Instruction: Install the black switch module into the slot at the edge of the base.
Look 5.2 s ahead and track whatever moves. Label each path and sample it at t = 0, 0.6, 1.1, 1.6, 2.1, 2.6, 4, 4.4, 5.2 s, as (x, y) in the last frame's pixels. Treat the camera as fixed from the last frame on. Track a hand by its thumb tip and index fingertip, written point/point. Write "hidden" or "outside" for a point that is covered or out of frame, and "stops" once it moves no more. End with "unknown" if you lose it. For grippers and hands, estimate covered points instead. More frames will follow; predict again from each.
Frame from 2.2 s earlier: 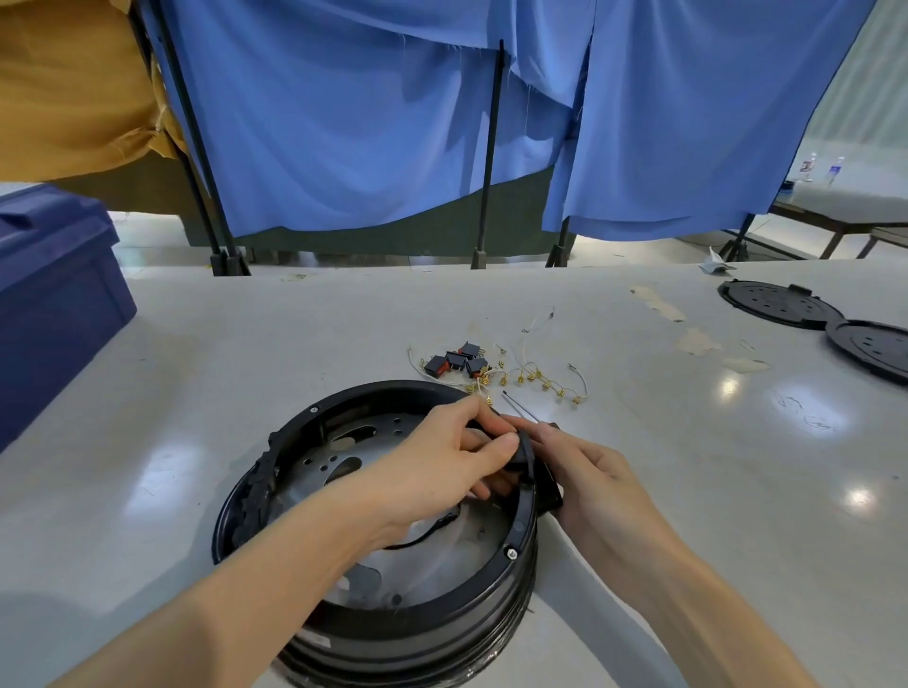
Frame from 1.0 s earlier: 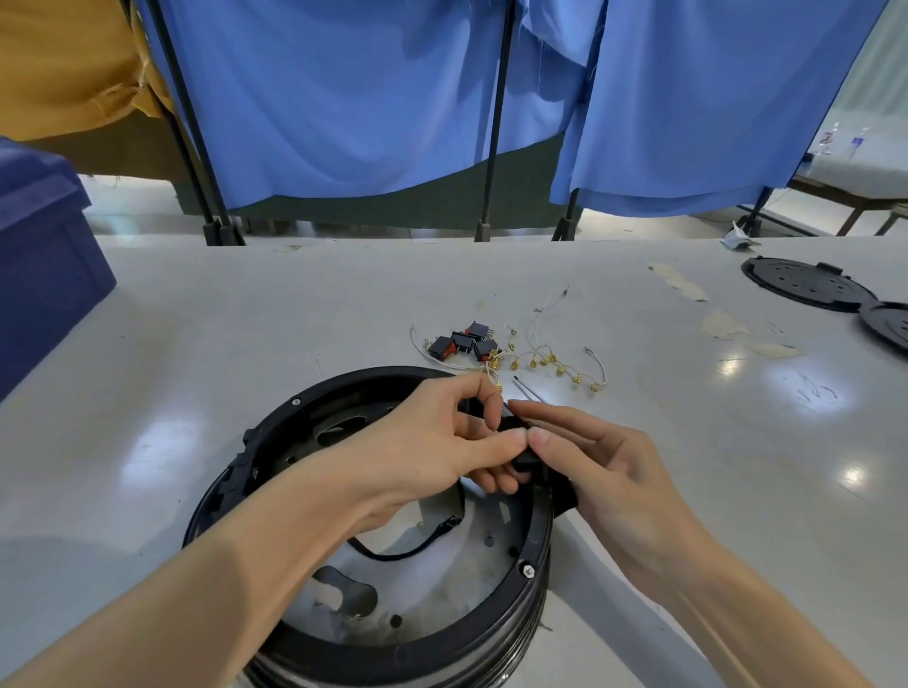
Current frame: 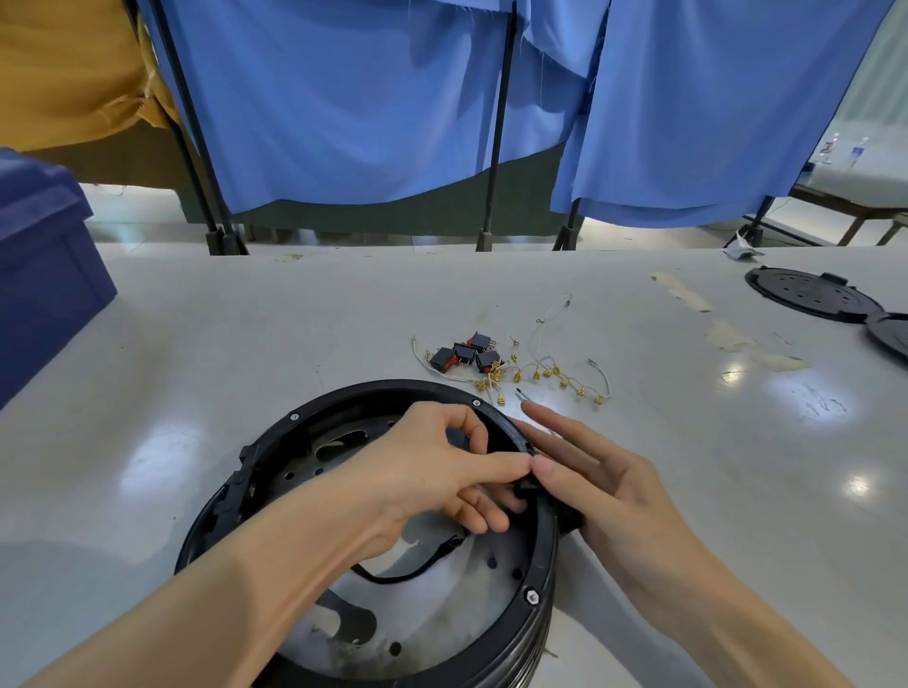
round black cooker base: (376, 546) (373, 544) (381, 544) (445, 529) (468, 506) (471, 509) (511, 545) (510, 554) (502, 569)
black switch module with red rocker: (488, 360) (488, 360) (488, 360) (488, 360) (488, 360) (488, 347) (335, 437) (332, 467) (329, 486)
black socket module with pins: (526, 479) (526, 482) (520, 474) (559, 475) (599, 476) (599, 476) hidden hidden hidden
left hand: (533, 462)/(484, 454) (536, 466)/(483, 473) (504, 425)/(451, 436) (402, 392)/(436, 366) (432, 377)/(463, 351) (435, 379)/(464, 355) (333, 444)/(338, 430) (327, 471)/(334, 460) (332, 489)/(330, 480)
right hand: (532, 471)/(516, 414) (536, 477)/(514, 416) (527, 462)/(510, 426) (553, 474)/(547, 432) (469, 348)/(492, 332) (482, 356)/(485, 342) (513, 401)/(441, 391) (465, 410)/(431, 380) (382, 451)/(369, 421)

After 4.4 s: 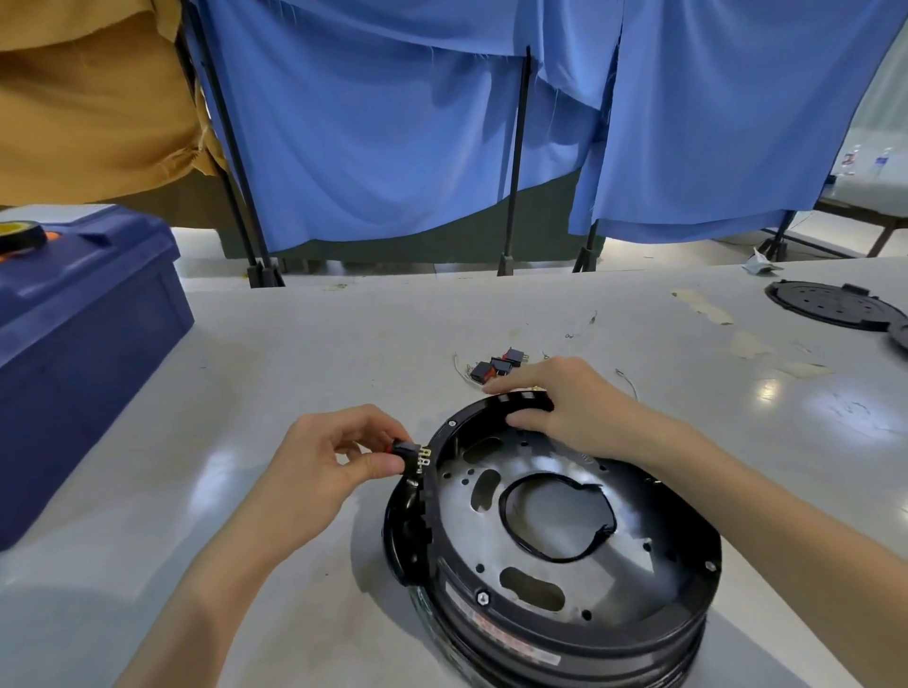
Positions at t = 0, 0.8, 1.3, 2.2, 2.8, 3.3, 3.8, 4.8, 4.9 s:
round black cooker base: (556, 539) (552, 548) (554, 549) (552, 549) (550, 548) (551, 548) (553, 518) (554, 518) (553, 528)
black switch module with red rocker: (409, 457) (406, 472) (419, 474) (427, 475) (430, 469) (431, 469) stops
black switch module with red rocker: (482, 372) (482, 372) (482, 372) (482, 372) (482, 372) (482, 372) (482, 372) (442, 366) (437, 382)
left hand: (400, 463)/(408, 452) (405, 478)/(408, 467) (419, 491)/(414, 468) (407, 474)/(409, 485) (410, 453)/(411, 479) (414, 461)/(416, 481) (472, 408)/(474, 406) (449, 384)/(437, 346) (452, 391)/(451, 359)
right hand: (510, 414)/(479, 388) (444, 447)/(430, 423) (435, 449)/(427, 422) (427, 442)/(423, 430) (437, 437)/(422, 431) (437, 440)/(424, 431) (493, 364)/(490, 356) (443, 374)/(447, 358) (438, 390)/(445, 378)

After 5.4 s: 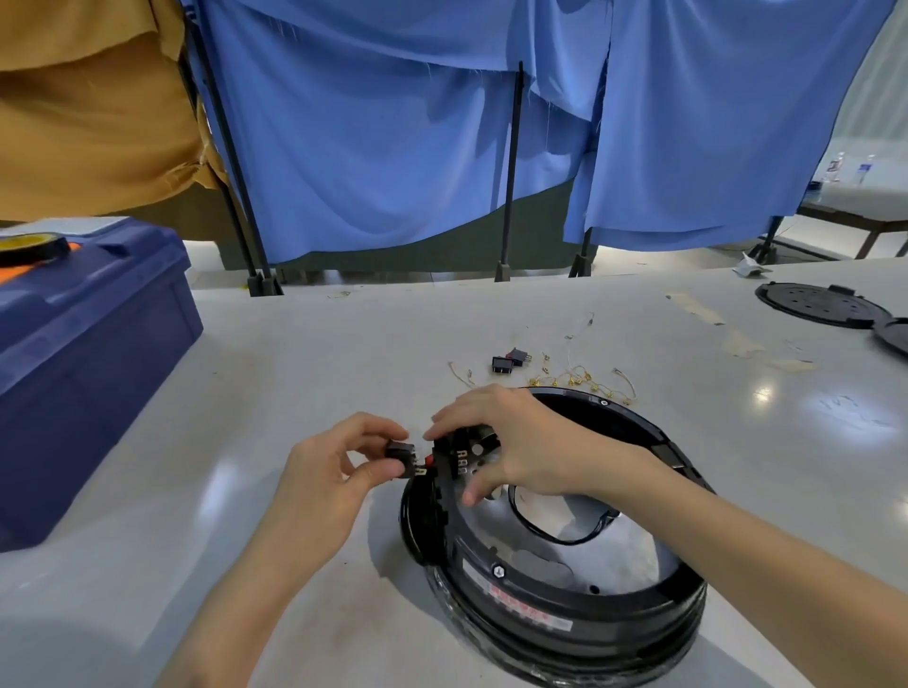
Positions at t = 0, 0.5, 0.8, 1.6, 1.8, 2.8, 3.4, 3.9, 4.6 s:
round black cooker base: (559, 533) (558, 538) (558, 539) (559, 541) (560, 541) (562, 538) (564, 520) (562, 496) (563, 500)
black switch module with red rocker: (403, 457) (414, 476) (421, 485) (425, 486) (425, 485) (432, 484) (451, 483) stops
black switch module with red rocker: (502, 366) (502, 366) (502, 366) (502, 366) (502, 366) (502, 366) (501, 365) (501, 365) (470, 352)
left hand: (399, 465)/(414, 441) (410, 483)/(421, 472) (421, 491)/(427, 485) (430, 503)/(421, 484) (418, 490)/(424, 477) (421, 493)/(417, 500) (472, 406)/(475, 405) (474, 406)/(482, 399) (464, 381)/(462, 362)
right hand: (451, 506)/(423, 437) (444, 503)/(421, 433) (440, 502)/(420, 435) (439, 506)/(416, 434) (436, 501)/(417, 434) (455, 481)/(419, 421) (486, 373)/(469, 368) (502, 364)/(498, 349) (472, 376)/(468, 338)

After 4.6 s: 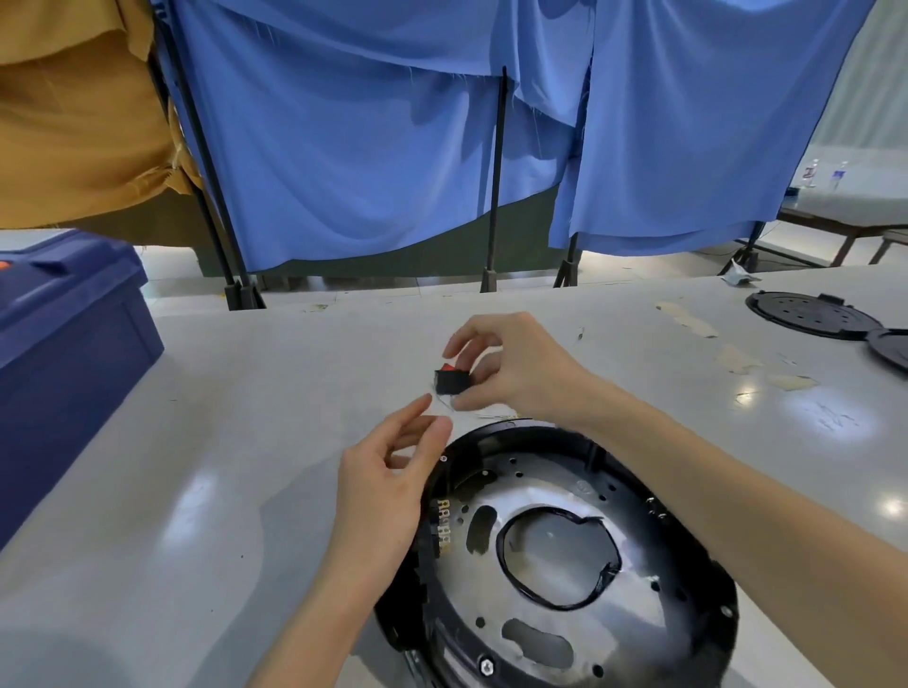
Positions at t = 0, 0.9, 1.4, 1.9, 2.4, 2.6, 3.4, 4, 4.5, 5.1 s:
round black cooker base: (559, 565) (557, 599) (553, 609) (554, 606) (557, 599) stops
black switch module with red rocker: (453, 380) (380, 524) (402, 505) (385, 539) (395, 560) (395, 556) (383, 559) (390, 550) (401, 554) (403, 554)
left hand: (445, 419)/(443, 395) (392, 527)/(391, 503) (395, 499)/(398, 477) (381, 550)/(394, 528) (393, 576)/(406, 552) (387, 572)/(402, 554) (388, 626)/(403, 540) (385, 559)/(384, 553) (402, 556)/(396, 560) (404, 567)/(395, 568)
right hand: (455, 408)/(451, 365) (455, 507)/(414, 482) (441, 505)/(423, 483) (437, 570)/(403, 496) (430, 584)/(399, 491) (433, 579)/(400, 489) (436, 579)/(405, 492) (436, 579)/(405, 492) (434, 581)/(405, 492) (437, 591)/(407, 497)

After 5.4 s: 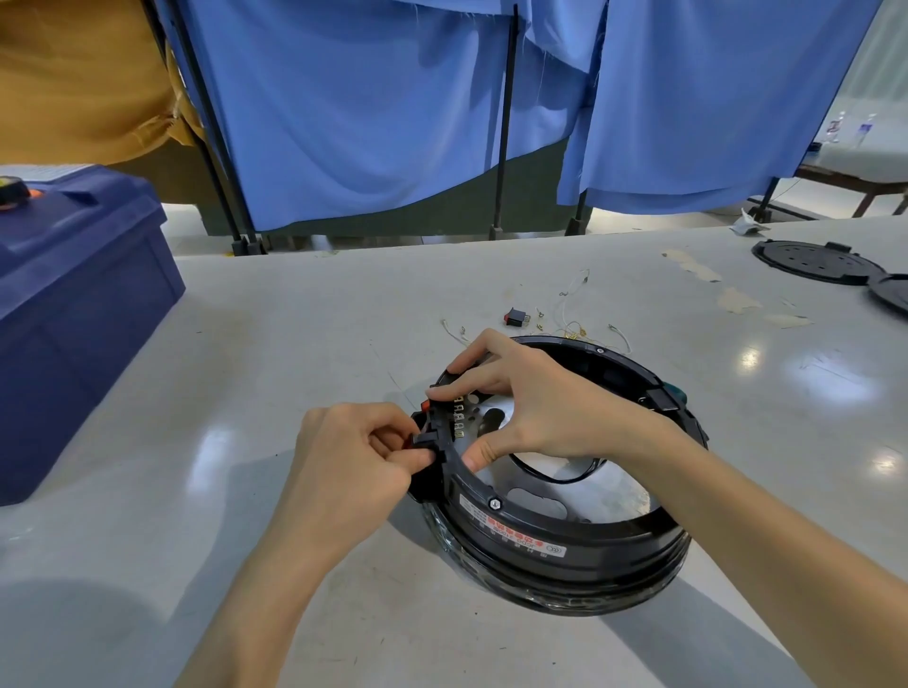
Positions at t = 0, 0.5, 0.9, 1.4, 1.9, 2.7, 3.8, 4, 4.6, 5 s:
round black cooker base: (558, 474) (557, 474) (556, 474) (558, 475) (556, 475) (553, 443) (560, 460) (560, 466) (566, 473) (566, 473)
black switch module with red rocker: (427, 445) (434, 447) (434, 444) (436, 445) (447, 447) stops
black switch module with red rocker: (516, 318) (516, 318) (516, 318) (516, 318) (516, 318) (514, 315) (472, 342) (438, 396) (418, 463) (422, 468)
left hand: (427, 460)/(429, 451) (431, 445)/(430, 452) (423, 455)/(423, 453) (427, 448)/(417, 440) (415, 362)/(417, 394) (487, 350)/(495, 337) (470, 348)/(478, 325) (419, 404)/(437, 376) (403, 478)/(416, 460) (409, 488)/(422, 459)
right hand: (449, 469)/(425, 395) (453, 459)/(434, 394) (454, 462)/(436, 394) (453, 468)/(444, 397) (471, 407)/(444, 382) (517, 307)/(510, 304) (484, 362)/(471, 316) (481, 395)/(461, 373) (460, 456)/(433, 414) (470, 463)/(440, 416)

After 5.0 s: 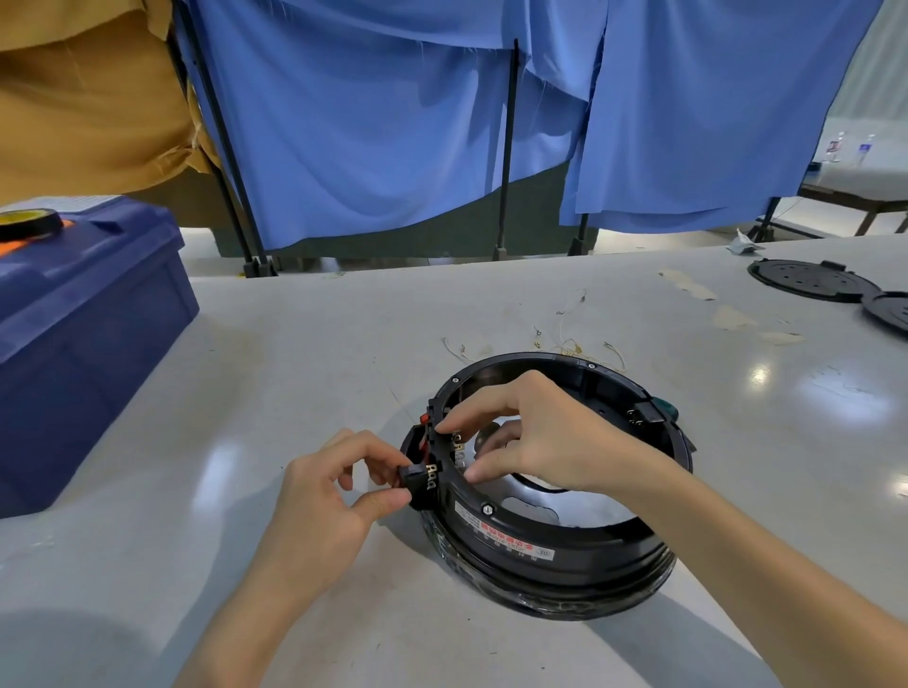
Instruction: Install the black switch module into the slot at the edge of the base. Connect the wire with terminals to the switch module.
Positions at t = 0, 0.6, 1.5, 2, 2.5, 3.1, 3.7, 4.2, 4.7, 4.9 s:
round black cooker base: (553, 482) (553, 486) (555, 487) (554, 487) (553, 486) (555, 485) (546, 475) (502, 454) (505, 440) (503, 442)
black switch module with red rocker: (418, 479) (423, 485) (429, 483) (431, 481) (436, 481) (438, 479) (448, 440) (448, 440) hidden hidden
white wire with brass terminals: (580, 349) (580, 349) (580, 349) (580, 349) (580, 349) (580, 349) (580, 349) (566, 340) (550, 346) (576, 342)
left hand: (406, 497)/(417, 469) (411, 498)/(423, 466) (421, 498)/(425, 481) (424, 477)/(417, 498) (409, 476)/(409, 498) (421, 477)/(421, 500) (478, 409)/(487, 375) (452, 369)/(456, 370) stops
right hand: (464, 474)/(436, 429) (468, 478)/(442, 438) (465, 478)/(440, 439) (468, 490)/(443, 434) (462, 489)/(434, 409) (460, 493)/(434, 417) (588, 367)/(555, 349) (571, 327)/(552, 323) (556, 346)/(549, 349) (578, 334)/(568, 337)

